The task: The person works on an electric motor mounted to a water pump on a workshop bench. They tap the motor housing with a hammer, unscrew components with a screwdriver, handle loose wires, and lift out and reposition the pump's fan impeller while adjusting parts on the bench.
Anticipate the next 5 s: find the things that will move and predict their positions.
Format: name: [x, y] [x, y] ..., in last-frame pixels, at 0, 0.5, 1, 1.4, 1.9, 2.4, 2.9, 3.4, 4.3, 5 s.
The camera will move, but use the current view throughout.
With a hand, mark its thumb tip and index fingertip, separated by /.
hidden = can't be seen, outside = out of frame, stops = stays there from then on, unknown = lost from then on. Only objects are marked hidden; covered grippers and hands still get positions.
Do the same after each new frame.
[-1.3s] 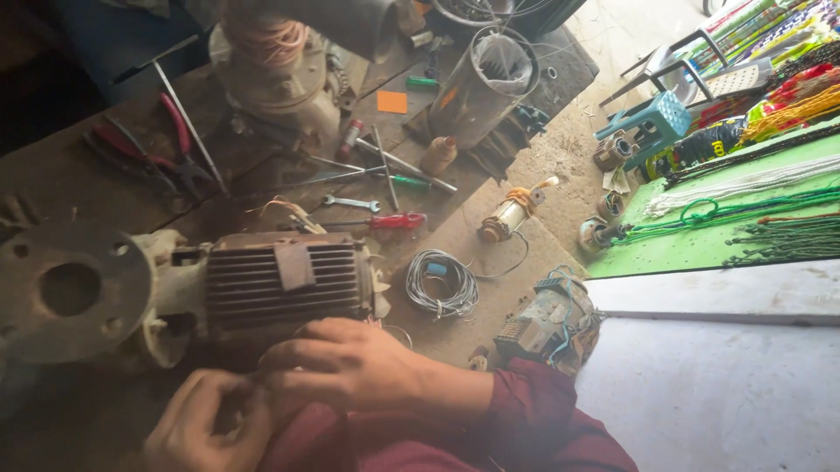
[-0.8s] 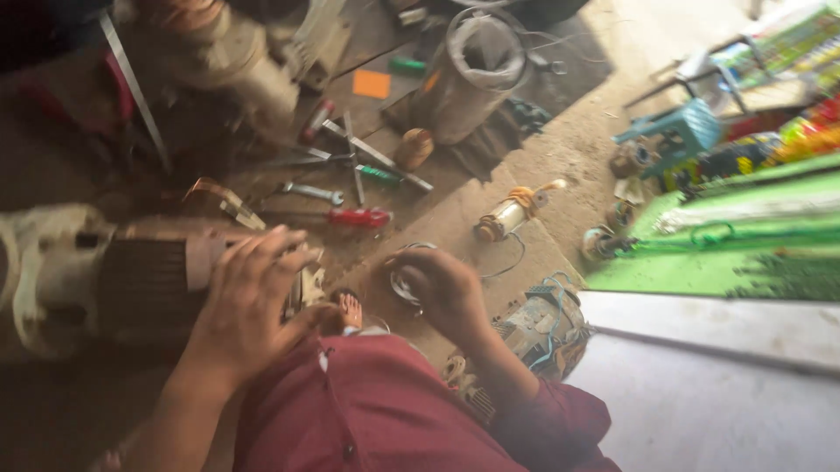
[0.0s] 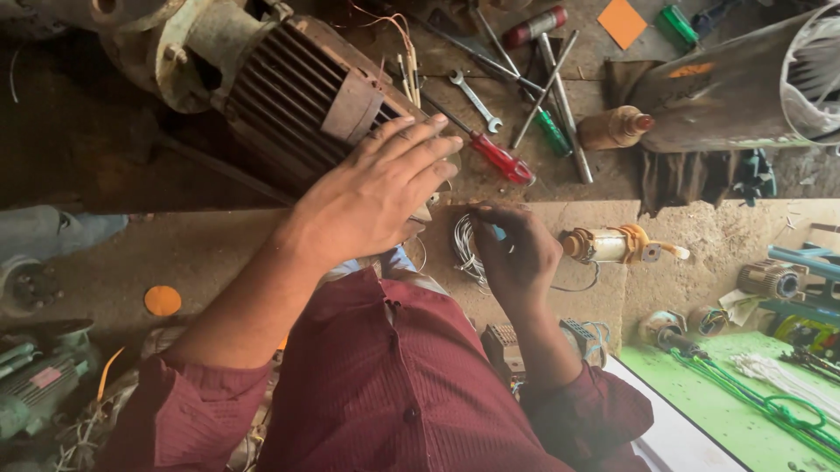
metal hammer: [203, 157] [203, 157] [203, 157] [203, 157] [203, 157] [203, 157] [203, 157] [203, 157] [327, 293] [452, 267]
left hand: [421, 225]/[451, 163] [420, 209]/[451, 177] [431, 202]/[451, 178] [431, 198]/[453, 174] [418, 199]/[452, 175] [421, 227]/[455, 178] [414, 239]/[436, 185] [244, 210]/[232, 190] [181, 290]/[138, 258] [415, 232]/[447, 177]
right hand: [477, 220]/[488, 212] [463, 218]/[472, 216] [452, 219]/[461, 214] [453, 220]/[449, 204] [450, 218]/[444, 195] [443, 215]/[442, 206] [481, 246]/[484, 220] [361, 282]/[347, 260] [368, 361]/[372, 331] [444, 316]/[471, 271]

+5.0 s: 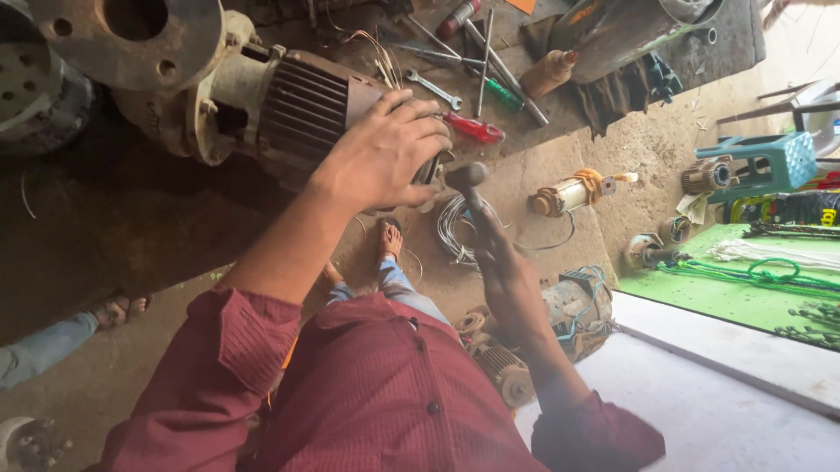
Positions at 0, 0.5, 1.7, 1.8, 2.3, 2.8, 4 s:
metal hammer: [478, 203] [495, 215] [144, 259] [137, 253] [138, 213] hidden [191, 216]
left hand: [434, 195]/[444, 140] [437, 217]/[440, 160] [167, 262]/[142, 251] [160, 250]/[133, 240] [150, 204]/[117, 192] [230, 277]/[211, 269] [442, 111]/[446, 97]
right hand: [481, 255]/[488, 210] [489, 268]/[505, 232] [484, 179]/[457, 216] [484, 188]/[468, 193] [436, 198]/[452, 125] [526, 161]/[508, 178] [571, 187]/[558, 178]

